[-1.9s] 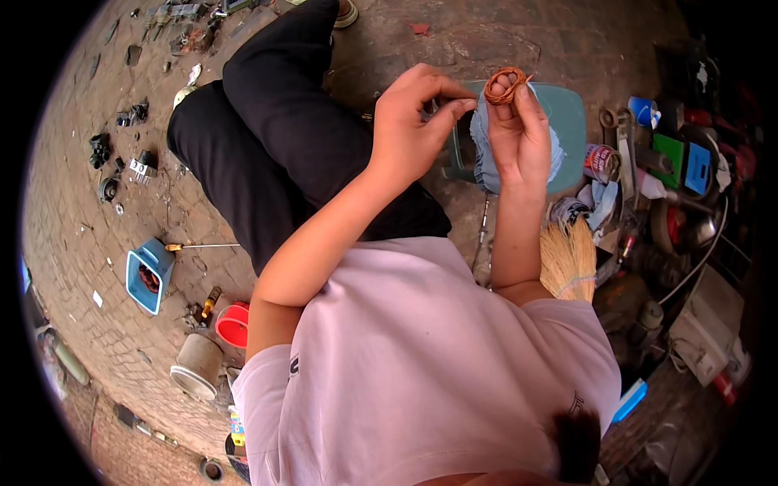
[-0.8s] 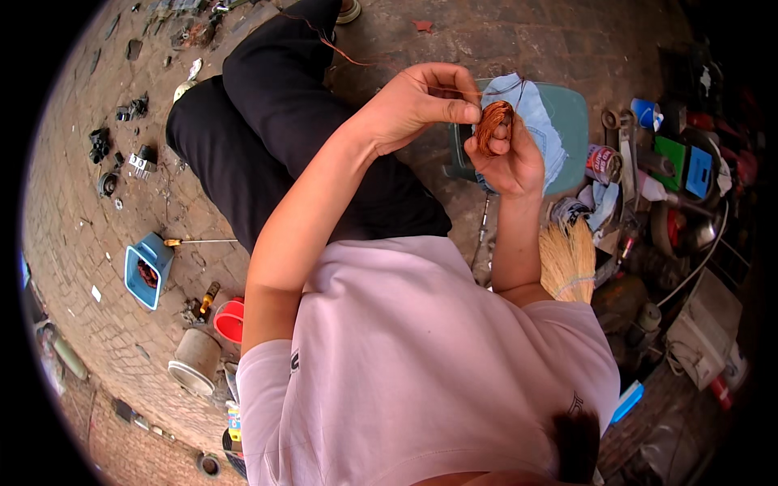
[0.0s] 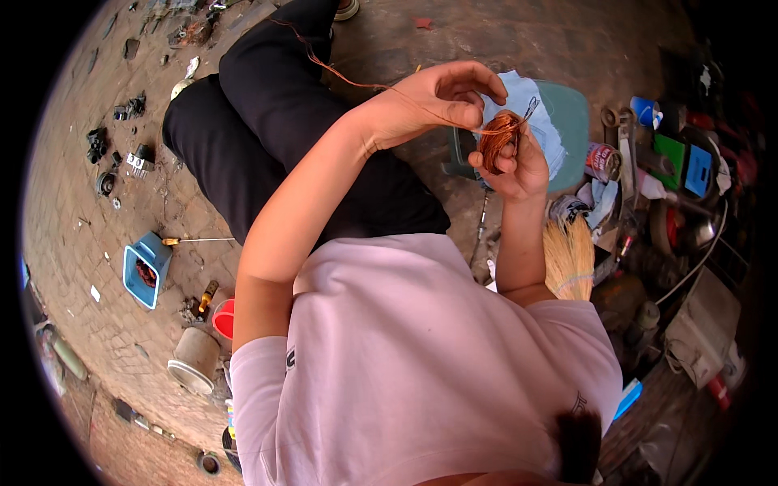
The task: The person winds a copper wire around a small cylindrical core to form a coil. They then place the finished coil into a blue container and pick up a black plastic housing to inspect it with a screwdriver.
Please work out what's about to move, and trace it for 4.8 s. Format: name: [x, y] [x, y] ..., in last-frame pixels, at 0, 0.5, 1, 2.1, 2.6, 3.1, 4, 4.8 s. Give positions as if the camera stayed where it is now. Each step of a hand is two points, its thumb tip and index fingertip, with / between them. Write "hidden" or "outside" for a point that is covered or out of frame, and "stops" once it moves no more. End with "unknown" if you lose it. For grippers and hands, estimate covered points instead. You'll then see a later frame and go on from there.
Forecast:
copper wire coil: [500, 139] [509, 117] [550, 150] [568, 149] [565, 149] [557, 148] [551, 142] [538, 146]
left hand: [487, 123]/[504, 93] [472, 156]/[476, 131] [497, 97]/[516, 90] [508, 144]/[517, 137] [519, 151]/[536, 115] [519, 132]/[524, 125] [521, 132]/[525, 123] [508, 132]/[520, 97]
right hand: [527, 139]/[504, 110] [526, 122]/[516, 109] [568, 166]/[557, 150] [589, 172]/[580, 143] [587, 175]/[576, 143] [580, 166]/[557, 144] [574, 157]/[556, 144] [560, 166]/[540, 148]

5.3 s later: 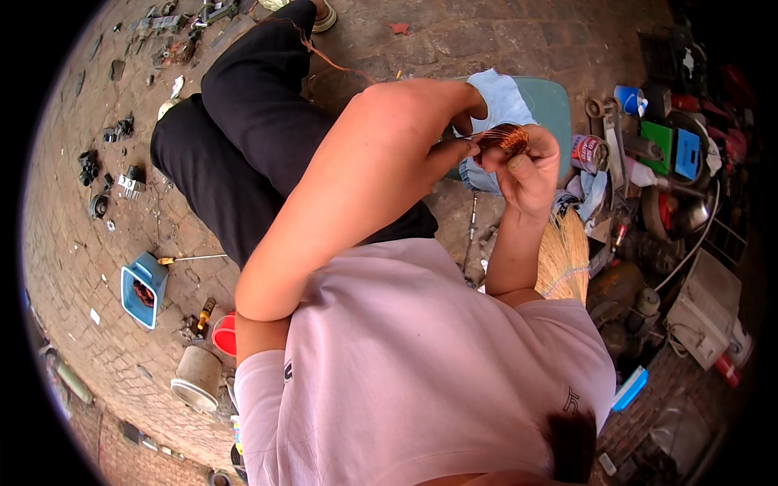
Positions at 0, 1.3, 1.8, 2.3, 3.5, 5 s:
copper wire coil: [504, 140] [519, 168] [520, 169] [519, 171] [512, 170] [511, 169]
left hand: [454, 144]/[472, 113] [505, 141]/[505, 144] unknown
right hand: [517, 162]/[508, 145] [513, 197]/[520, 183] [522, 194]/[523, 183] [525, 196]/[522, 185] [515, 186]/[523, 187] [532, 195]/[515, 183]

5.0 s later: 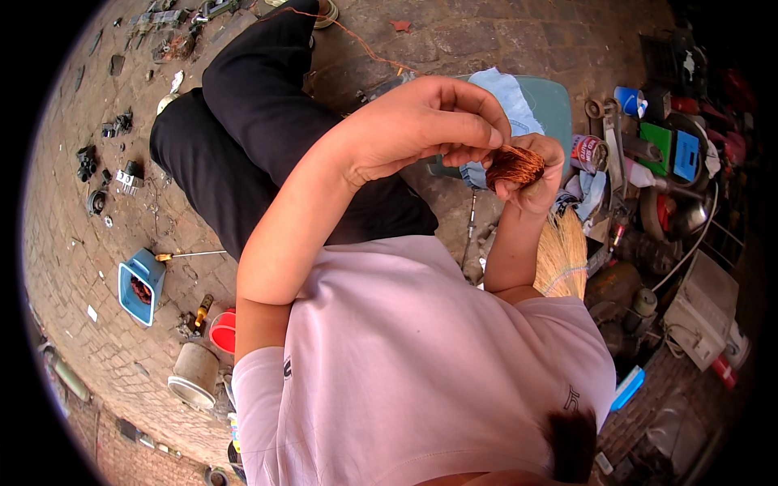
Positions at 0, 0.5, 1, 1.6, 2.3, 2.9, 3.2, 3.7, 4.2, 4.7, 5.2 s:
copper wire coil: [515, 168] [516, 168] [517, 164] [532, 152] [518, 96] [465, 120] [499, 120] [497, 81] [440, 68] [459, 5] outside
left hand: [504, 139]/[504, 146] [505, 141]/[505, 148] [505, 149]/[497, 146] [515, 139]/[494, 138] [475, 127]/[467, 127] [460, 105]/[457, 92] [466, 89]/[462, 90] [455, 111]/[450, 105] [436, 76]/[424, 71] [418, 29]/[412, 19] [331, 26]/[329, 20]
right hand: [536, 194]/[518, 182] [527, 194]/[519, 182] [529, 191]/[516, 180] [552, 182]/[532, 159] [501, 106]/[514, 92] [455, 136]/[467, 118] [510, 139]/[503, 115] [485, 91]/[491, 78] [435, 82]/[442, 74] [494, 11]/outside outside

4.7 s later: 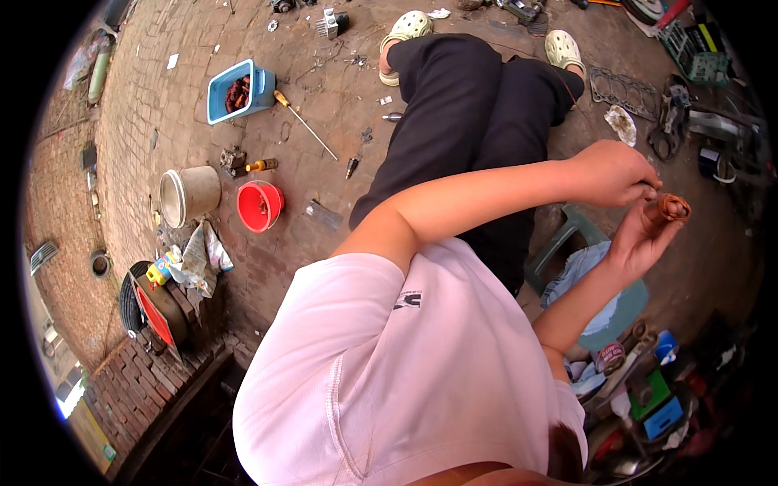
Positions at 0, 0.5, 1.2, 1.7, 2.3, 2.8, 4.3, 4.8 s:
copper wire coil: [670, 208] [668, 155] [641, 160] [661, 31] [546, 21] [582, 13] [659, 66] [623, 142]
left hand: [647, 199]/[647, 189] [625, 149]/[624, 142] [639, 120]/[629, 121] [581, 32]/[586, 41] outside [528, 45]/[522, 70] [527, 88]/[524, 92] [556, 134]/[544, 152]
right hand: [677, 227]/[678, 211] [650, 155]/[664, 159] [639, 178]/[642, 160] [645, 45]/[658, 29] [553, 45]/[558, 32] [580, 39]/[587, 7] [673, 86]/[668, 66] [597, 145]/[609, 148]

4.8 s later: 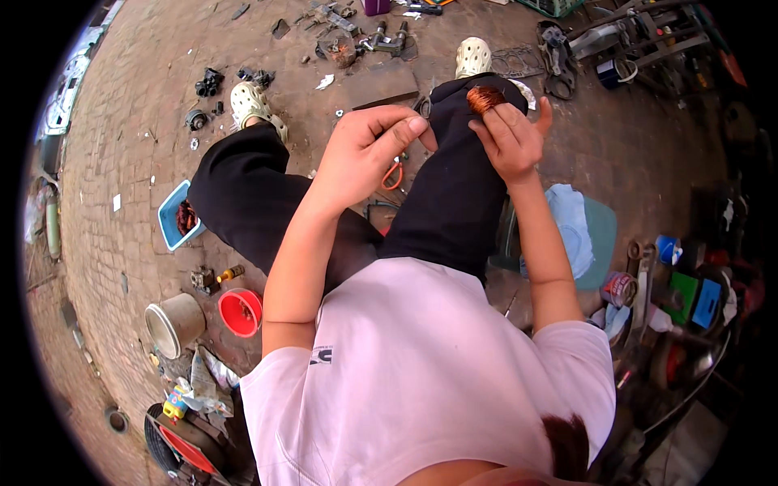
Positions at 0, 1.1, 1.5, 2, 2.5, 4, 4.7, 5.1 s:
copper wire coil: [485, 100] [413, 207] [411, 208] [425, 197] [442, 104] [450, 99] [447, 88] [417, 113]
left hand: [422, 125]/[426, 144] [407, 156]/[406, 157] [408, 152]/[409, 153] [422, 161]/[421, 169] [421, 134]/[431, 151] [398, 79]/[406, 94] [422, 79]/[430, 79] [385, 61]/[393, 74]
right hand: [474, 117]/[483, 114] [422, 219]/[422, 213] [417, 223]/[426, 217] [417, 214]/[427, 205] [440, 131]/[446, 116] [467, 91]/[453, 85] [460, 77]/[458, 80] [427, 99]/[422, 109]

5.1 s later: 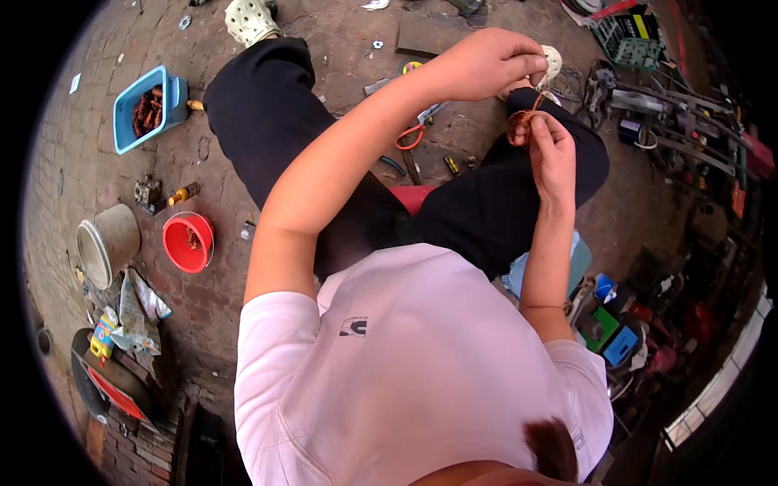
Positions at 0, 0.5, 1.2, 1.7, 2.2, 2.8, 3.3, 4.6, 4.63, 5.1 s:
copper wire coil: [526, 126] [589, 139] [570, 105] [560, 108] [536, 112] [575, 112] [554, 107] [562, 104] [554, 103] [553, 130]
left hand: [543, 66]/[531, 77] [500, 80]/[488, 92] [538, 134]/[521, 140] [529, 128]/[510, 133] [532, 97]/[513, 103] [535, 125]/[522, 135] [538, 121]/[523, 127] [540, 117]/[523, 121] [539, 112]/[522, 116] [523, 93]/[511, 92]
right hand: [537, 117]/[523, 119] [606, 142]/[598, 135] [563, 124]/[571, 104] [534, 121]/[557, 106] [525, 125]/[534, 113] [578, 127]/[577, 104] [536, 126]/[557, 105] [549, 119]/[562, 103] [543, 120]/[558, 105] [563, 133]/[554, 119]

